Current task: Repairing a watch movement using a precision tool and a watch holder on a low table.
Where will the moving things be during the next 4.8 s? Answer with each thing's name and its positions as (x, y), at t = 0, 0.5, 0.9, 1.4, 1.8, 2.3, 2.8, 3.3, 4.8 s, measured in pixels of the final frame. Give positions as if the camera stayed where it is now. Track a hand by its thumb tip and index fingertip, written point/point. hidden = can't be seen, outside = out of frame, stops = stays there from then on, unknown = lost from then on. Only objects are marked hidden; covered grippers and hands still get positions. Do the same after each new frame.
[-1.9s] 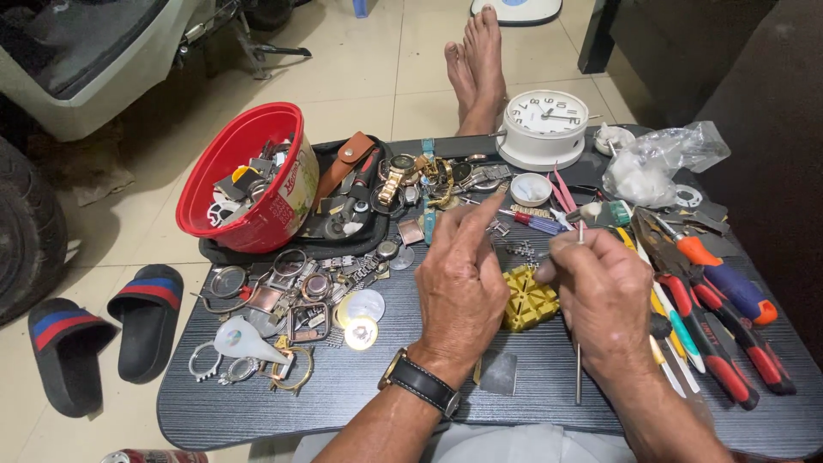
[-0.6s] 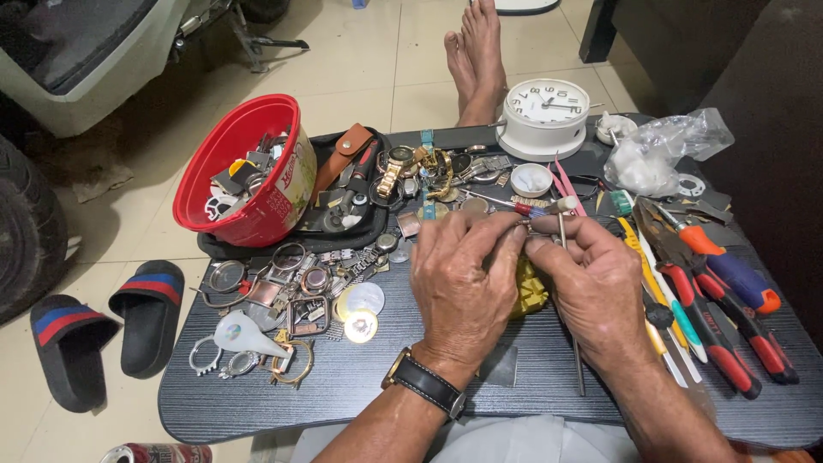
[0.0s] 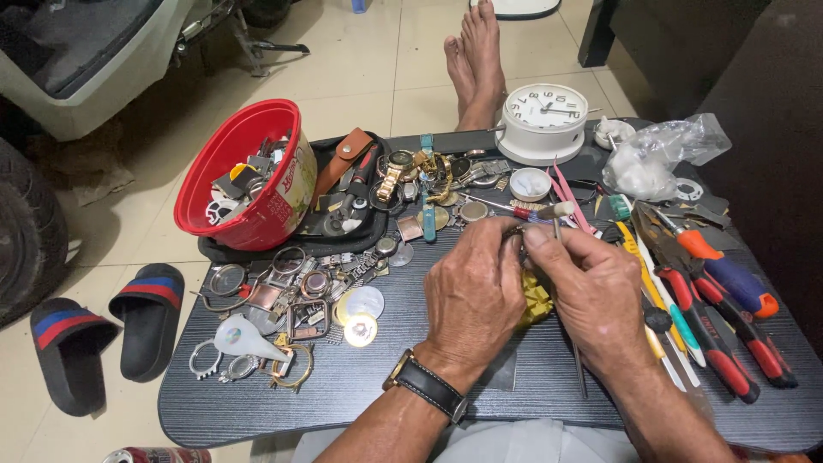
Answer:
small hammer with thin metal handle: (568, 296) (580, 296) (584, 296) stops
silver metal link watch band: (521, 239) (531, 246) (536, 247) (536, 246) (532, 247) (535, 246) (535, 245) (535, 247) (540, 253)
left hand: (513, 242)/(518, 229) (518, 245)/(522, 238) (520, 250)/(523, 241) (521, 249)/(523, 238) (521, 239)/(522, 230) (520, 247)/(525, 239) (521, 249)/(525, 239) (520, 250)/(529, 242) (528, 255)/(529, 244)
right hand: (534, 235)/(531, 236) (567, 223)/(549, 224) (563, 221)/(558, 229) (570, 217)/(564, 230) (563, 223)/(557, 239) (574, 216)/(566, 229) (570, 219)/(565, 233) (566, 219)/(563, 234) (553, 228)/(560, 256)

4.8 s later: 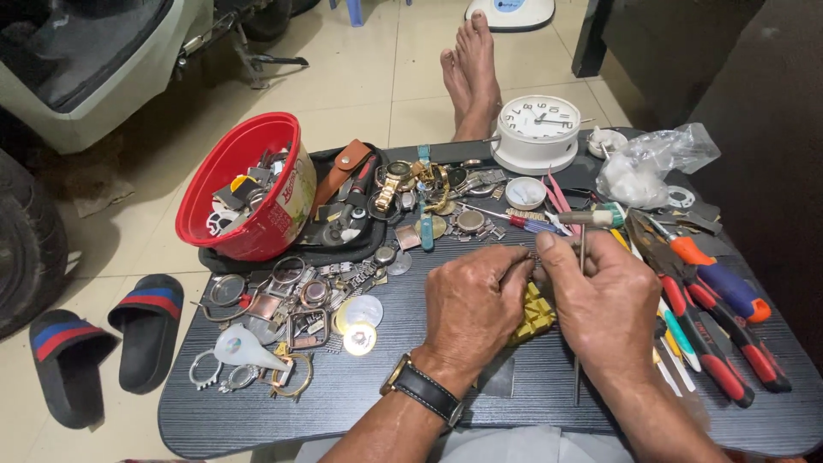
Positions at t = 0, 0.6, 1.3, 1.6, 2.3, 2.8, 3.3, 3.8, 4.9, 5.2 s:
small hammer with thin metal handle: (580, 304) (585, 304) (583, 309) (585, 307) (599, 313) (577, 313) (558, 322) (575, 323) (580, 315) (580, 315)
silver metal link watch band: (535, 265) (536, 264) (530, 260) (523, 259) (530, 264) (512, 252) (509, 259) (525, 267) stops
left hand: (523, 267)/(524, 256) (521, 264)/(526, 253) (520, 255)/(532, 238) (527, 264)/(534, 250) (500, 242)/(509, 240) (508, 255)/(511, 231) (498, 254)/(505, 240) (518, 272)/(518, 252) (517, 277)/(513, 269) (518, 276)/(514, 268)
right hand: (548, 241)/(555, 268) (560, 233)/(557, 256) (542, 247)/(556, 263) (541, 249)/(560, 267) (561, 235)/(566, 261) (526, 246)/(528, 261) (522, 260)/(521, 255) (557, 253)/(548, 264) (562, 247)/(556, 253) (561, 247)/(558, 255)

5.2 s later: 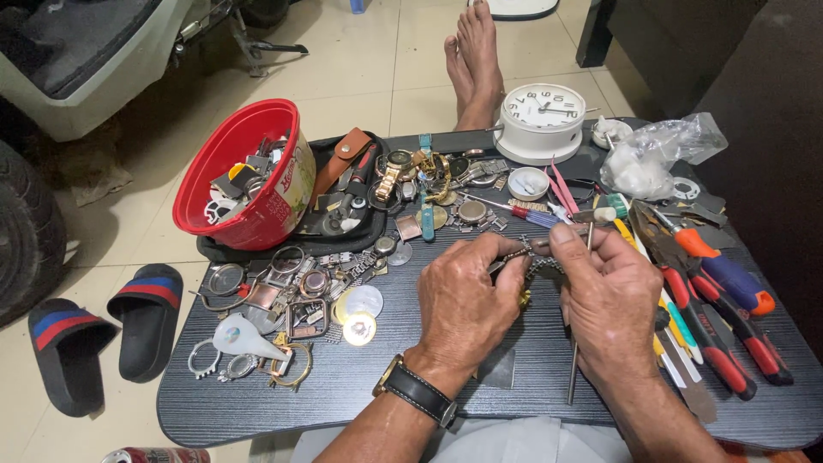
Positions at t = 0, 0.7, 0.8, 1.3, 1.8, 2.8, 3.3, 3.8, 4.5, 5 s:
small hammer with thin metal handle: (581, 304) (572, 295) (570, 294) (564, 291) (587, 290) (570, 316) (574, 313) (591, 302) stops
silver metal link watch band: (529, 257) (515, 261) (513, 261) (514, 258) (533, 253) (504, 244) (521, 247) (531, 255) stops
left hand: (519, 263)/(515, 255) (522, 265)/(516, 257) (520, 264)/(515, 259) (524, 262)/(511, 269) (528, 252)/(520, 248) (503, 225)/(501, 229) (515, 253)/(520, 240) (520, 260)/(520, 248) stops
right hand: (564, 234)/(560, 243) (539, 240)/(545, 245) (538, 239)/(545, 245) (537, 234)/(557, 258) (566, 223)/(565, 227) (533, 269)/(533, 264) (538, 254)/(538, 246) (577, 229)/(563, 237) (567, 233)/(549, 246) (568, 231)/(553, 244)

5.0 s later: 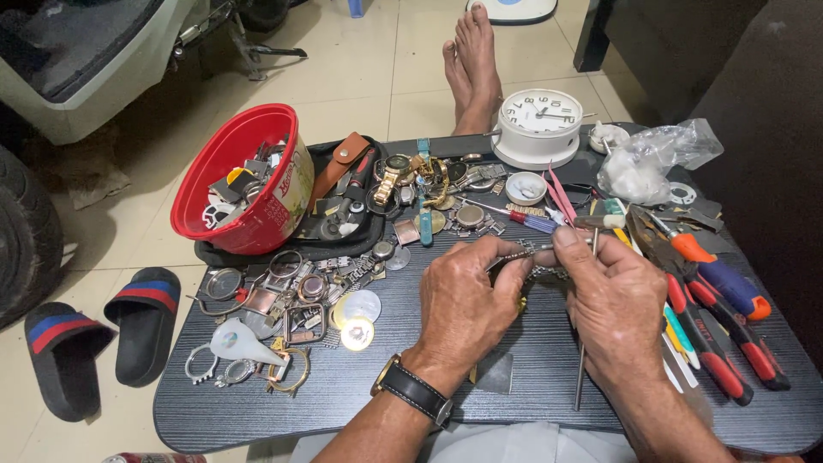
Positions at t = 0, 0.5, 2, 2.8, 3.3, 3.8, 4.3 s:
left hand: (524, 266)/(516, 257) (523, 267)/(515, 257) (522, 269)/(517, 259) (521, 268)/(517, 261) (520, 262)/(521, 253) (511, 245)/(513, 227) (518, 268)/(526, 222)
right hand: (567, 237)/(551, 249) (564, 238)/(550, 245) (559, 238)/(542, 256) (561, 239)/(547, 249) (567, 237)/(552, 246) (556, 245)/(542, 259) (548, 250)/(535, 261)

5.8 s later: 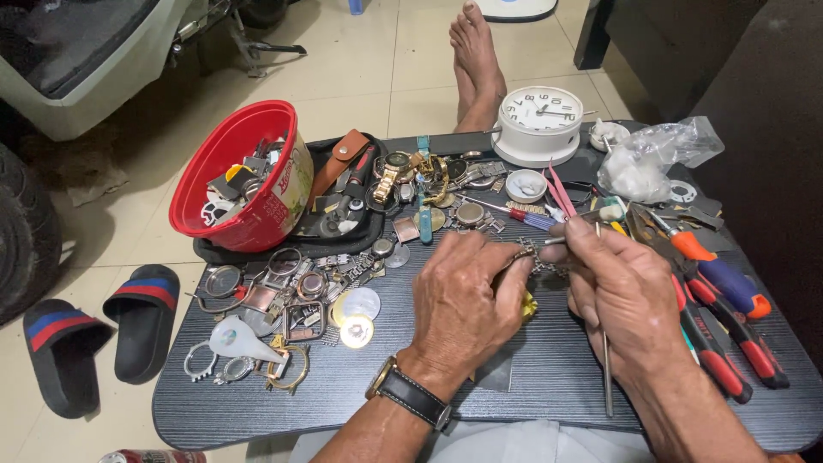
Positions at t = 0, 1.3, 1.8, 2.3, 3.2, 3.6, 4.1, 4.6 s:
small hammer with thin metal handle: (602, 309) (589, 309) (586, 310) (588, 308) (589, 310) (587, 306) (573, 304) (592, 307)
silver metal link watch band: (531, 255) (532, 257) (534, 257) (534, 258) (533, 256) (529, 256) (517, 264) (531, 257)
right hand: (585, 225)/(558, 238) (569, 235)/(555, 240) (567, 237)/(555, 246) (569, 235)/(557, 244) (567, 237)/(556, 242) (557, 237)/(560, 253) (537, 248)/(547, 265) (566, 235)/(555, 260)

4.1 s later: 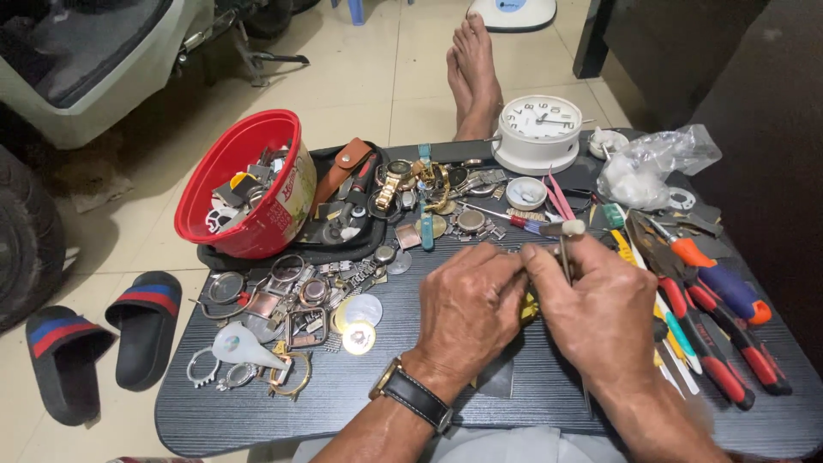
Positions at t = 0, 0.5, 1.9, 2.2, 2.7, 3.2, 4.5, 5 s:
small hammer with thin metal handle: (574, 309) (592, 311) (581, 322) (596, 310) (594, 315) (597, 318) (592, 316) (580, 308)
silver metal link watch band: (517, 269) (531, 261) (522, 260) (534, 263) (531, 263) (532, 265) (531, 263) (521, 268)
left hand: (518, 277)/(523, 272) (519, 260)/(521, 254) (514, 272)/(519, 255) (520, 273)/(522, 263) stops
right hand: (537, 253)/(547, 270) (566, 240)/(555, 264) (544, 259)/(531, 261) (591, 232)/(571, 243) (564, 249)/(559, 244) (569, 261)/(560, 235) (571, 242)/(555, 256) (546, 250)/(551, 270)

